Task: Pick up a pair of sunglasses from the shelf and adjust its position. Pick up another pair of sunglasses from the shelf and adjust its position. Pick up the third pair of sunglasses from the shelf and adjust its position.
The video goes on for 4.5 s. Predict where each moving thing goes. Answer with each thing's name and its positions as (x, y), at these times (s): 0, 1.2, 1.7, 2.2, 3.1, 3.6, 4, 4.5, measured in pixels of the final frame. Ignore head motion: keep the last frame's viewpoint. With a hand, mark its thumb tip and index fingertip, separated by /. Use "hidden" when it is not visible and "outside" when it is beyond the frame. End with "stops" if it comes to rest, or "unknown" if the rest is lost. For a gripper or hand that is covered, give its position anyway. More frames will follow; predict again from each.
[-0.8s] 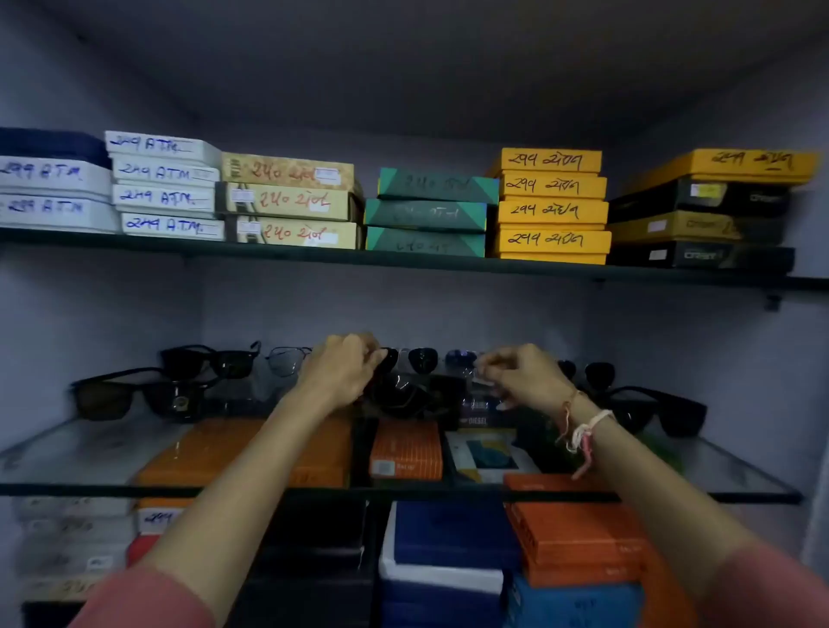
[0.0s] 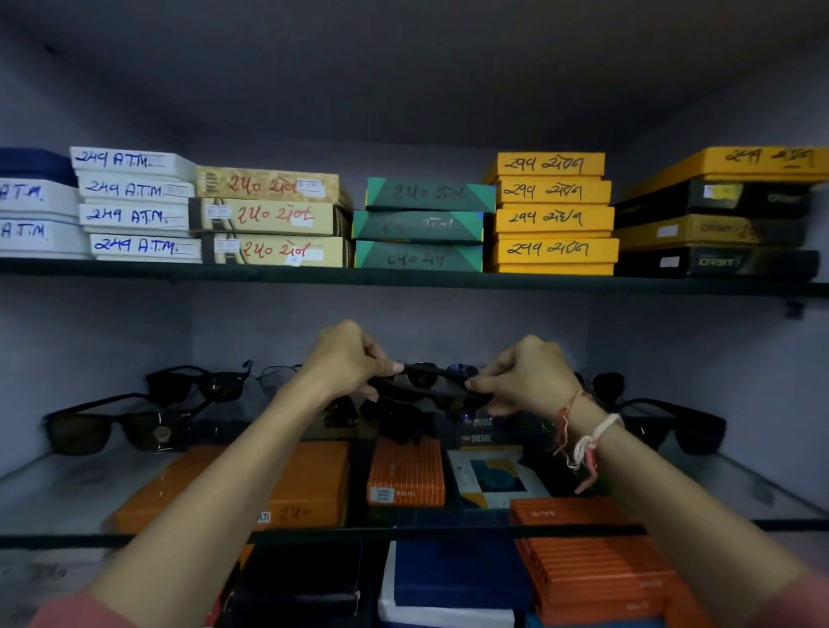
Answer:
black sunglasses: (429, 391) (536, 423) (525, 427) stops
black rectangular sunglasses: (399, 420) hidden (372, 411) (350, 404) (397, 420) (402, 425) stops
brown-tinted sunglasses: (326, 417) (326, 417) (326, 417) (326, 417) (326, 417) (326, 417) (326, 417) (302, 411)
left hand: (406, 367)/(392, 374) (481, 387)/(451, 412) (324, 406)/(307, 384) (326, 378)/(321, 387) (349, 392)/(337, 403) (349, 390)/(337, 400) (362, 396)/(344, 401) (298, 392)/(282, 388)
right hand: (467, 386)/(478, 384) (562, 388)/(592, 391) (396, 423)/(427, 417) (381, 396)/(388, 386) (452, 382)/(466, 380) (471, 398)/(500, 395) (486, 427)/(493, 418) (423, 368)/(442, 375)

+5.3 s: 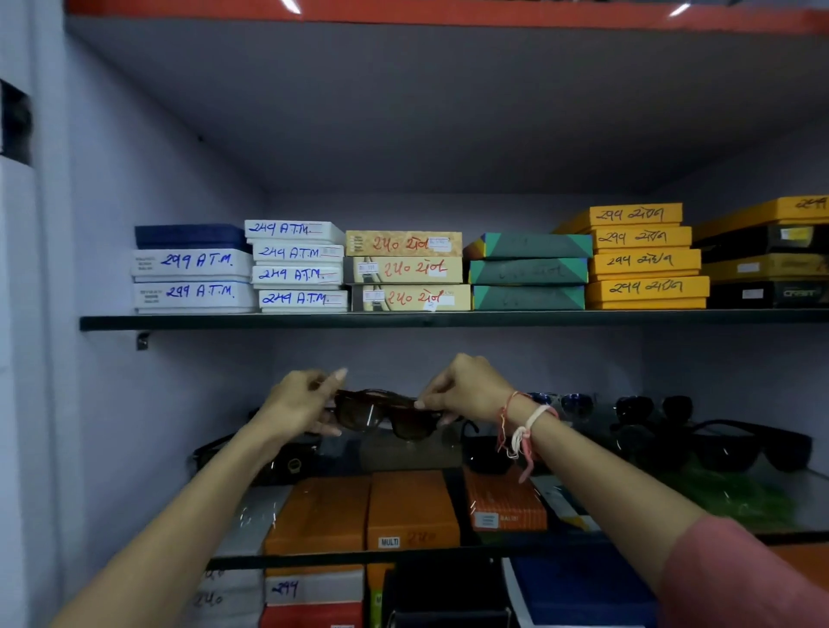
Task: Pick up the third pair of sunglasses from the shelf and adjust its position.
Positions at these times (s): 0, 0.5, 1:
brown-tinted sunglasses: (385, 414) (399, 428) (394, 453)
left hand: (348, 371)/(345, 387) (372, 414)/(351, 429) (360, 437)/(331, 411)
right hand: (421, 407)/(423, 405) (433, 388)/(440, 384) (423, 430)/(444, 425)

